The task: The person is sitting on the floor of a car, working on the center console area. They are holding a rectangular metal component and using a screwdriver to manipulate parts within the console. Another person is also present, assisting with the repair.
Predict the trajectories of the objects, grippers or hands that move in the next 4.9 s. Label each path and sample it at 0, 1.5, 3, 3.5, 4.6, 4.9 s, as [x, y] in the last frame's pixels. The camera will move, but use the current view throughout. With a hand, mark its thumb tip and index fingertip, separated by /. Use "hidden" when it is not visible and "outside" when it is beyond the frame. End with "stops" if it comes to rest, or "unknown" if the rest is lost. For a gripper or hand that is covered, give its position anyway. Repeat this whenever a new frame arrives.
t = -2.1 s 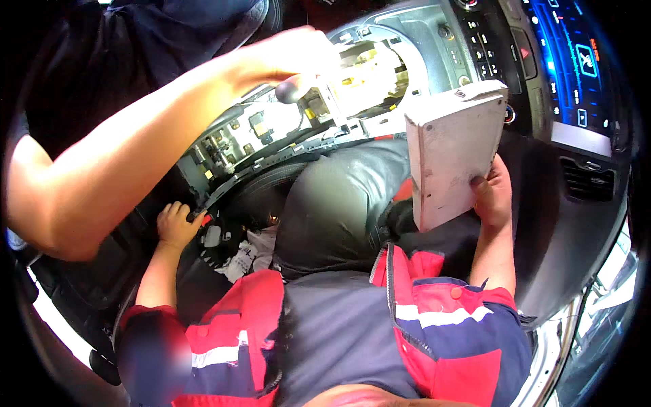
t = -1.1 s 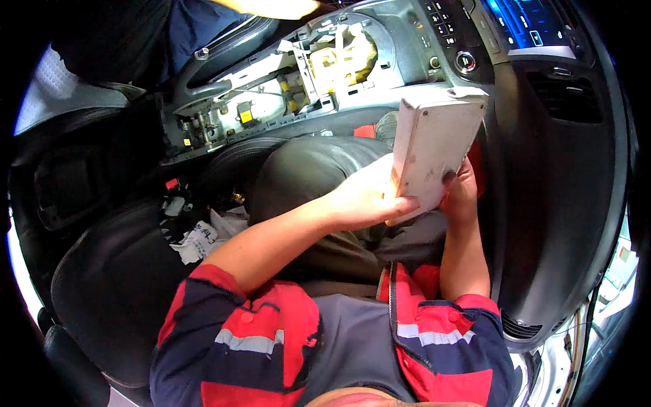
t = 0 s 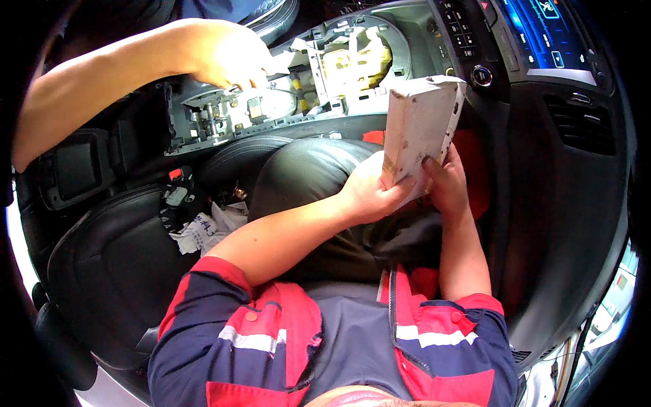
right hand: [424, 159]/[423, 131] [432, 143]/[422, 125] [431, 145]/[423, 124] [431, 145]/[424, 125] [435, 144]/[425, 124] [438, 140]/[426, 125]

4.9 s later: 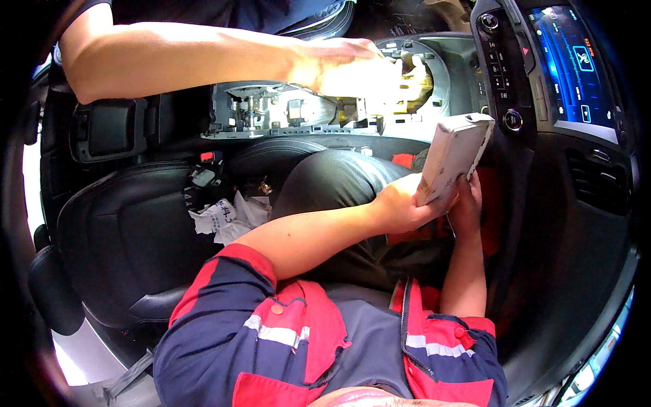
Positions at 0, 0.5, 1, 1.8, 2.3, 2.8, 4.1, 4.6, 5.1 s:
white rectangular LED work light: [455, 160] [454, 160] [446, 173] [442, 177] [447, 181] [459, 208] [438, 182] [412, 203] [403, 243]
left hand: [446, 207]/[450, 191] [444, 204]/[447, 189] [220, 107]/[204, 108] [213, 102]/[208, 99] [199, 99]/[192, 82] [194, 108]/[184, 108] [217, 106]/[206, 97] [368, 242]/[384, 204] [362, 261]/[397, 232]
right hand: [463, 173]/[454, 157] [464, 174]/[455, 158] [469, 181]/[450, 162] [460, 187]/[446, 164] [465, 192]/[449, 165] [468, 206]/[447, 187] [450, 193]/[440, 169] [416, 227]/[419, 189] [411, 183]/[423, 165]

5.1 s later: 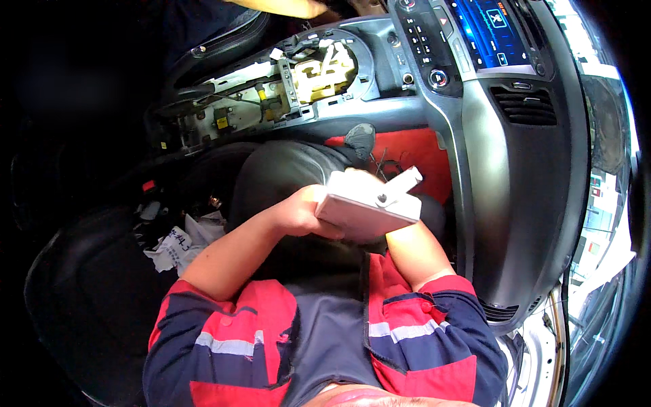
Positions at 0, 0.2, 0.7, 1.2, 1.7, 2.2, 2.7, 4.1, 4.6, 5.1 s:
white rectangular LED work light: [368, 209] [372, 215] [371, 211] [372, 192] [372, 190] [372, 189] [374, 189] [371, 178] stops
left hand: [336, 237]/[358, 201] [340, 241]/[359, 213] [344, 236]/[359, 213] [350, 225]/[359, 204] [346, 223]/[359, 201] [345, 223]/[360, 198] [349, 221]/[362, 198] [352, 212]/[360, 190] stops
right hand: [352, 158]/[358, 140] [349, 147]/[355, 123] [348, 148]/[344, 136] [345, 176]/[336, 158] [338, 179]/[330, 161] [338, 182]/[330, 163] [339, 184]/[330, 165] [339, 181]/[329, 161] stops

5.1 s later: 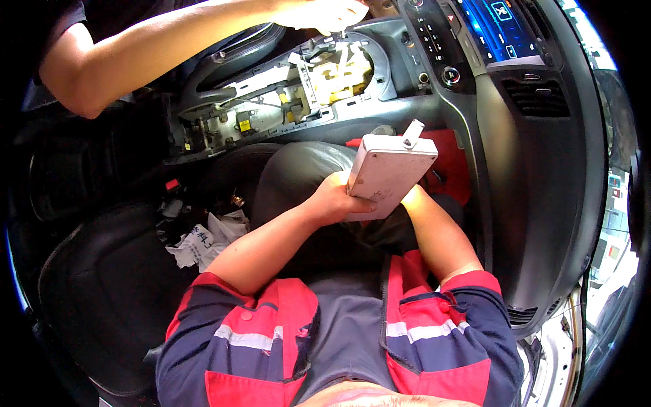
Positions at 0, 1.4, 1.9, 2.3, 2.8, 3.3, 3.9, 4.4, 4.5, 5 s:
white rectangular LED work light: [390, 176] [346, 155] [351, 167] [350, 165] [365, 170] [369, 174] [374, 177] [379, 180] stops
left hand: [371, 209]/[379, 189] [330, 182]/[360, 153] [337, 191]/[367, 158] [335, 188]/[364, 152] [349, 191]/[369, 164] [349, 194]/[373, 169] [353, 198]/[372, 176] [357, 204]/[375, 180] stops
right hand: [358, 179]/[349, 157] [365, 185]/[374, 180] [385, 104]/[387, 99] [383, 45]/[389, 32] [380, 165]/[379, 151] [374, 163]/[374, 149] [366, 165]/[367, 148] [362, 168]/[361, 148] stops

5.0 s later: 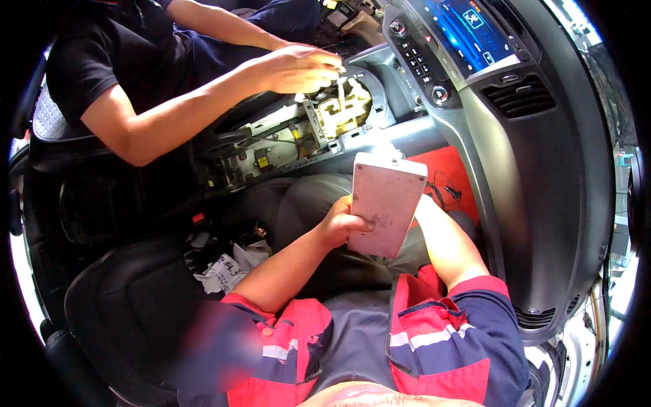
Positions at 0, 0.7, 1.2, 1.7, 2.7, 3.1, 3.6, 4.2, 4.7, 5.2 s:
white rectangular LED work light: [387, 205] [386, 205] [390, 198] [389, 196] [385, 199] [389, 197] [374, 195] [387, 184] [385, 181] [396, 194]
left hand: [364, 229]/[381, 204] [368, 233]/[386, 212] [385, 216]/[387, 205] [384, 213]/[385, 204] [197, 172]/[190, 171] [184, 171]/[178, 170] [198, 175]/[190, 174] [382, 211]/[386, 195] [380, 201]/[383, 191] [386, 219]/[391, 207]
right hand: [368, 195]/[367, 175] [396, 187]/[372, 177] [407, 219]/[395, 193] [396, 217]/[388, 194] [402, 204]/[387, 188] [405, 202]/[390, 187] [390, 202]/[379, 188] [396, 197]/[387, 177] [391, 191]/[386, 174] [396, 213]/[387, 192]

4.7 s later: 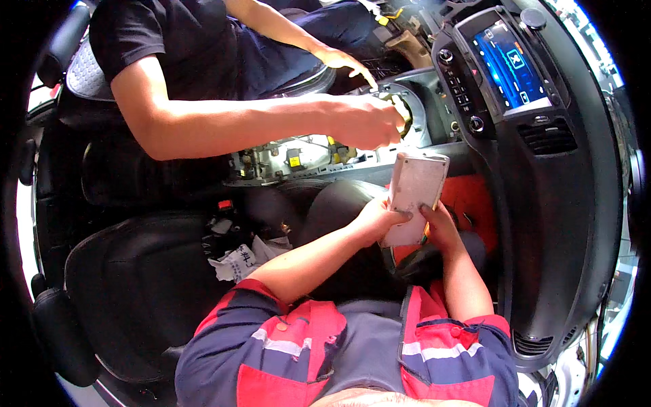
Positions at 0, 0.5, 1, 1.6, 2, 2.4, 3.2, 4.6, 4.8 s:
white rectangular LED work light: [415, 197] [424, 211] [421, 208] stops
left hand: [409, 215]/[413, 207] [412, 234]/[417, 223] [407, 231]/[410, 221] [406, 226]/[407, 218] [405, 225]/[409, 217] [407, 225]/[411, 218] [408, 224]/[411, 217] [405, 224]/[407, 216] [404, 223]/[406, 217]
right hand: [419, 208]/[415, 191] [421, 229]/[415, 209] [418, 227]/[413, 206] [416, 222]/[411, 207] [416, 222]/[411, 206] [416, 223]/[411, 202] [416, 223]/[410, 206] stops

